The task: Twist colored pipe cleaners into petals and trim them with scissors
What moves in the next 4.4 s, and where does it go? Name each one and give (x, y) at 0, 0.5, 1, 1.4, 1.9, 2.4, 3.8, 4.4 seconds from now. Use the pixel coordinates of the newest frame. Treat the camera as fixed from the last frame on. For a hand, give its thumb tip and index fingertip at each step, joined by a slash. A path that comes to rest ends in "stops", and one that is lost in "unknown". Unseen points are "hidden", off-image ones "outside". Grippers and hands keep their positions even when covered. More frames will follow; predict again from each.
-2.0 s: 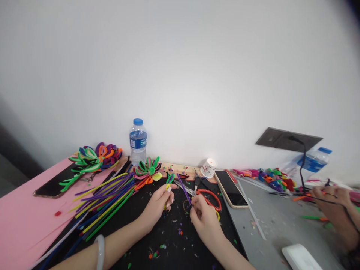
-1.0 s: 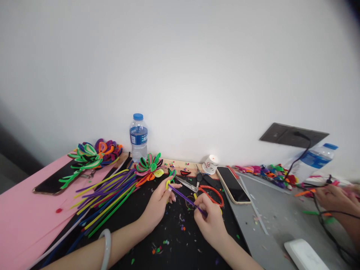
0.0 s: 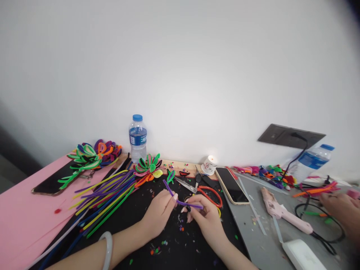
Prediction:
short purple pipe cleaner: (181, 203) (185, 207) (184, 215) (186, 210) (187, 202) (186, 206) (190, 198) (191, 199)
left hand: (176, 195)/(177, 208) (179, 219)/(176, 227) (178, 226)/(173, 232) (184, 220)/(178, 222) (178, 205)/(175, 211) (179, 207)/(175, 214) (179, 200)/(178, 214) (178, 200)/(179, 213)
right hand: (190, 207)/(188, 204) (185, 212)/(189, 211) (184, 211)/(186, 211) (193, 198)/(197, 205) (196, 197)/(200, 204) (191, 199)/(195, 206) (191, 200)/(189, 207) (195, 201)/(192, 210)

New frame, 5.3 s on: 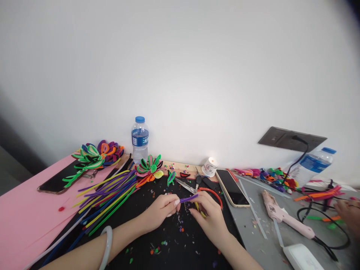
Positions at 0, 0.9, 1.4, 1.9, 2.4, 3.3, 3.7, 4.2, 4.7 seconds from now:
short purple pipe cleaner: (188, 199) (193, 213) (191, 217) (187, 217) (189, 210) (195, 216) (194, 217) (194, 205) (193, 210)
left hand: (180, 200)/(177, 214) (183, 211)/(178, 221) (183, 215)/(179, 227) (184, 218)/(179, 231) (185, 212)/(179, 225) (183, 207)/(179, 219) (187, 212)/(180, 225) (182, 213)/(180, 227) (181, 213)/(178, 228)
right hand: (192, 209)/(189, 204) (186, 214)/(188, 219) (185, 218)/(188, 221) (182, 219)/(185, 227) (185, 209)/(187, 221) (189, 212)/(186, 209) (187, 215)/(187, 219) (185, 212)/(190, 218) (187, 212)/(189, 215)

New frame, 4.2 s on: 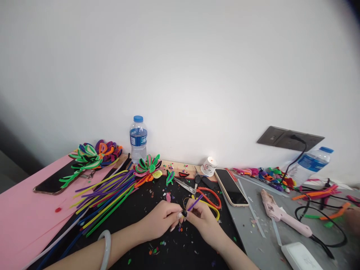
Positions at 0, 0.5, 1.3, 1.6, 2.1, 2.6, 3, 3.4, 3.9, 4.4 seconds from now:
short purple pipe cleaner: (193, 205) (192, 210) (185, 197) (181, 189) (180, 194) (175, 197) (173, 195) (171, 194) (173, 194) (174, 199)
short yellow pipe cleaner: hidden hidden (170, 208) (176, 206) (180, 205) (180, 210) (179, 211) (175, 211) (179, 208) (182, 209)
left hand: (181, 213)/(178, 227) (179, 213)/(177, 228) (179, 198)/(179, 197) (176, 194)/(176, 192) (180, 201)/(180, 202) (182, 202)/(180, 203) (180, 199)/(175, 202) (179, 197)/(172, 203) (179, 198)/(180, 195) (175, 195)/(182, 197)
right hand: (184, 212)/(189, 218) (185, 212)/(188, 215) (194, 203)/(192, 196) (198, 194)/(193, 194) (187, 212)/(182, 213) (189, 219)/(183, 220) (188, 216)/(183, 216) (188, 209)/(186, 213) (190, 201)/(190, 203) (190, 201)/(190, 203)

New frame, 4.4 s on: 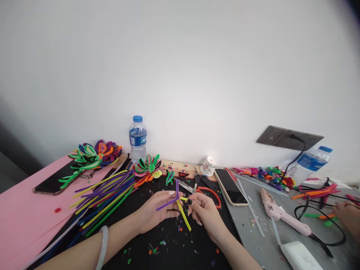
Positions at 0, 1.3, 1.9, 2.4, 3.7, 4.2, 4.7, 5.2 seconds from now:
short purple pipe cleaner: (173, 200) (180, 219) (182, 202) (184, 201) (189, 203) (183, 205) (182, 215) (182, 224)
short yellow pipe cleaner: (182, 209) (179, 211) (174, 206) (174, 206) (175, 207) (181, 211) (178, 217) (179, 222)
left hand: (174, 195)/(182, 197) (183, 207)/(177, 212) (180, 200)/(175, 207) (179, 199)/(175, 209) (182, 207)/(179, 215) (184, 214)/(183, 235) (181, 235)/(170, 249) (177, 243)/(167, 253)
right hand: (189, 201)/(190, 203) (190, 201)/(193, 207) (190, 204)/(195, 213) (196, 198)/(196, 209) (186, 204)/(189, 214) (183, 210)/(184, 215) (179, 221)/(181, 222) (177, 230)/(182, 229)

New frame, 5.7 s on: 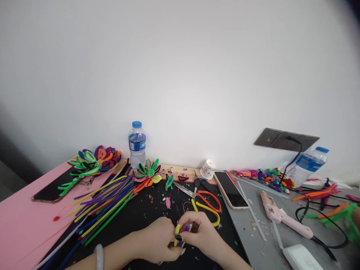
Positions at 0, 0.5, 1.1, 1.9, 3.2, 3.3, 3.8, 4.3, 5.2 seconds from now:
short purple pipe cleaner: (183, 232) (185, 227) (190, 205) (184, 210) (186, 211) (187, 210) (183, 223) (184, 214) hidden
short yellow pipe cleaner: (177, 232) (181, 226) (189, 202) (183, 207) (185, 207) (185, 206) (182, 218) (184, 212) (180, 220)
left hand: (181, 247)/(168, 254) (182, 239)/(168, 244) (176, 205)/(177, 194) (179, 213)/(180, 205) (182, 212)/(178, 219) (181, 208)/(179, 216) (182, 214)/(180, 229) (183, 214)/(179, 228) (184, 215)/(182, 233)
right hand: (180, 238)/(178, 232) (185, 219)/(188, 221) (197, 198)/(197, 201) (191, 204)/(191, 206) (194, 203)/(196, 209) (194, 202)/(196, 208) (185, 218)/(185, 218) (184, 213)/(189, 217) (184, 214)/(189, 217)

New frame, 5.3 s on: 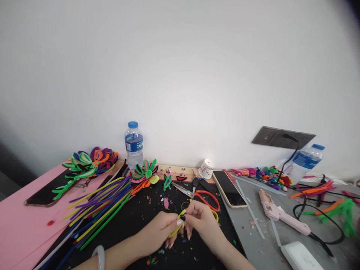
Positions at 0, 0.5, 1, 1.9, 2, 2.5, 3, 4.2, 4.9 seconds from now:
short purple pipe cleaner: hidden hidden hidden hidden hidden hidden (168, 243) (164, 208) (165, 211)
short yellow pipe cleaner: (178, 224) (176, 234) (179, 222) (173, 240) (173, 237) (181, 229) (173, 242) (166, 203) (167, 206)
scissors with red and yellow handles: (196, 198) (196, 198) (196, 198) (196, 198) (196, 198) (196, 198) (196, 198) (196, 201) (193, 210)
left hand: (182, 218)/(181, 236) (185, 224)/(182, 243) (183, 224)/(181, 240) (184, 226)/(180, 245) (182, 224)/(178, 245) (179, 231)/(177, 243) (184, 224)/(181, 242) (168, 192)/(171, 204) (170, 195)/(171, 206)
right hand: (182, 215)/(188, 217) (183, 217)/(186, 220) (182, 219)/(186, 220) (182, 219)/(188, 232) (182, 218)/(188, 233) (186, 222)/(191, 230) (185, 218)/(189, 232) (195, 208)/(202, 205) (189, 222)/(197, 214)

